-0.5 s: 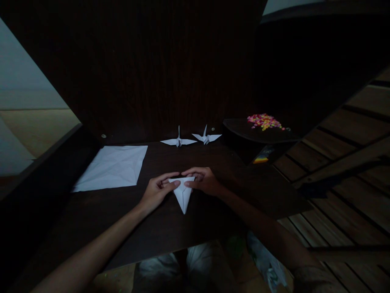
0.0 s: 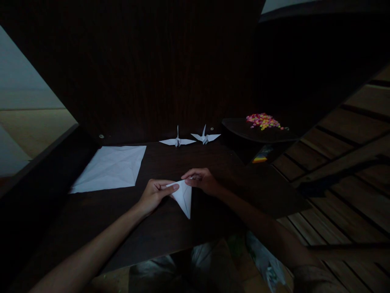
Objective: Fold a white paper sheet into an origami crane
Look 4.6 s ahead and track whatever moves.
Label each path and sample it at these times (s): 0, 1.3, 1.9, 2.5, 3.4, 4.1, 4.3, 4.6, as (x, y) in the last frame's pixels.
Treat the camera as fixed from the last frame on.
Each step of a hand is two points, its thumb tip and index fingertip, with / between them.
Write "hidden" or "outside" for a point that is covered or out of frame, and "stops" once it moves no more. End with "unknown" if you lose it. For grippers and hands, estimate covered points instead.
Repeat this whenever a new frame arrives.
partly folded white origami paper: (183, 195) (185, 191) (184, 194) (183, 191) (179, 180) (179, 178) (180, 181) (181, 182)
left hand: (180, 187)/(182, 186) (179, 182)/(180, 184) (175, 190)/(177, 186) (177, 184)/(176, 180) (171, 188)/(172, 171) (172, 189)/(172, 170) (172, 192)/(173, 180) (173, 190)/(176, 186)
right hand: (186, 183)/(182, 178) (187, 176)/(185, 171) (187, 175)/(184, 177) (192, 182)/(188, 175) (191, 179)/(187, 171) (193, 182)/(187, 168) (191, 186)/(185, 175) (188, 197)/(182, 182)

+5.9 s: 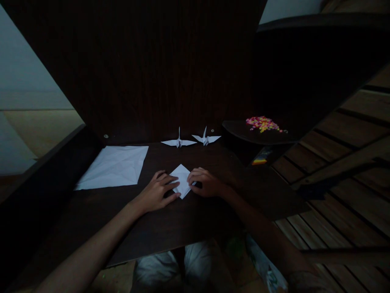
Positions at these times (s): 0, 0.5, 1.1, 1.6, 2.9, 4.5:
left hand: (178, 196)/(183, 186) (179, 194)/(182, 187) (179, 194)/(181, 186) (177, 190)/(180, 187) (173, 184)/(177, 176) (177, 175)/(177, 164)
right hand: (192, 187)/(190, 188) (189, 184)/(189, 186) (189, 181)/(189, 184) (186, 187)/(187, 187) (188, 181)/(183, 179) (186, 179)/(187, 155)

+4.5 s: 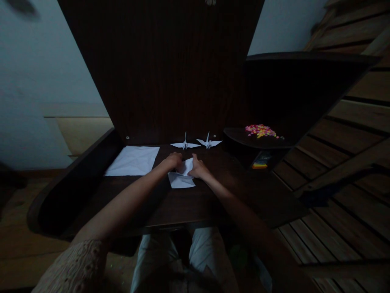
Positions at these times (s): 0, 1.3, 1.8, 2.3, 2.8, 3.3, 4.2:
left hand: (182, 171)/(183, 162) (184, 166)/(183, 164) (183, 168)/(182, 166) (182, 174)/(187, 167) (179, 176)/(185, 171) (180, 174)/(185, 167) (186, 179)/(184, 180)
right hand: (190, 175)/(191, 155) (177, 178)/(184, 178) (171, 182)/(180, 178) (185, 176)/(185, 176) (189, 180)/(183, 174) (189, 174)/(184, 167) (195, 171)/(194, 166)

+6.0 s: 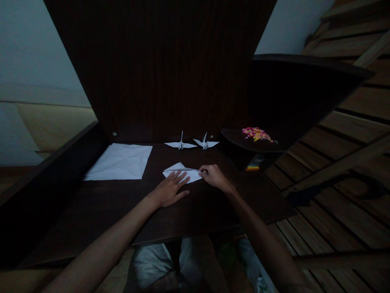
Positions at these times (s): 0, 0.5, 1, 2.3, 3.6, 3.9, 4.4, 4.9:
left hand: (188, 194)/(191, 179) (188, 194)/(190, 179) (187, 184)/(190, 184) (189, 183)/(192, 175) (192, 184)/(195, 176) stops
right hand: (200, 174)/(198, 174) (204, 175)/(201, 176) (200, 182)/(194, 178) (197, 186)/(192, 180) (199, 184)/(197, 185) (200, 183)/(197, 184) (203, 191)/(199, 183) (201, 193)/(197, 187)

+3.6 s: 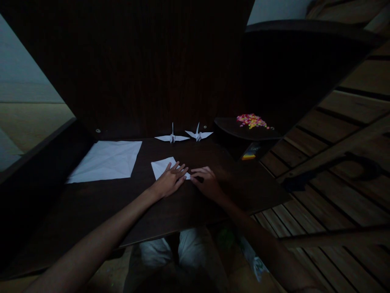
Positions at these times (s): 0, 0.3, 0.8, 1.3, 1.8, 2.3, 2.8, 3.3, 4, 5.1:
partly folded white origami paper: (169, 168) (168, 169) (168, 169) (168, 169) (168, 169) (168, 169) (169, 169) (171, 171) (180, 177) (178, 178)
left hand: (185, 178)/(189, 170) (188, 178)/(189, 173) (189, 178)/(189, 174) (188, 178)/(191, 174) (191, 179)/(192, 176) (190, 178)/(192, 176) (180, 175)/(182, 166) (162, 171)/(166, 160) (172, 189)/(174, 186) (175, 188)/(178, 176)
right hand: (192, 178)/(190, 179) (193, 177)/(191, 178) (197, 185)/(192, 177) (194, 187)/(190, 181) (198, 187)/(192, 178) (192, 189)/(190, 178) (193, 190)/(186, 181) (194, 189)/(186, 181) (186, 170)/(186, 160) (177, 194)/(179, 171)

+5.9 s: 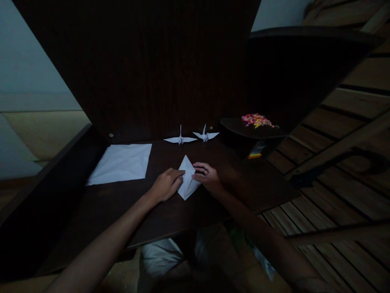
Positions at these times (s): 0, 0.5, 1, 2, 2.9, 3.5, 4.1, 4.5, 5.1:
partly folded white origami paper: (187, 177) (185, 180) (177, 169) (184, 181) (185, 180) (186, 180) (187, 179) (187, 175) (185, 174)
left hand: (181, 178)/(187, 172) (185, 174)/(186, 170) (171, 165)/(173, 163) (181, 196)/(183, 179) (179, 184)/(182, 182) (180, 177)/(183, 165) (179, 175)/(183, 160) (178, 176)/(180, 162) (177, 177)/(178, 168)
right hand: (192, 176)/(193, 166) (186, 167)/(185, 164) (198, 152)/(204, 142) (189, 188)/(186, 177) (193, 186)/(187, 177) (192, 178)/(188, 169) (192, 176)/(188, 169) (192, 175)/(187, 168) (191, 175)/(186, 156)

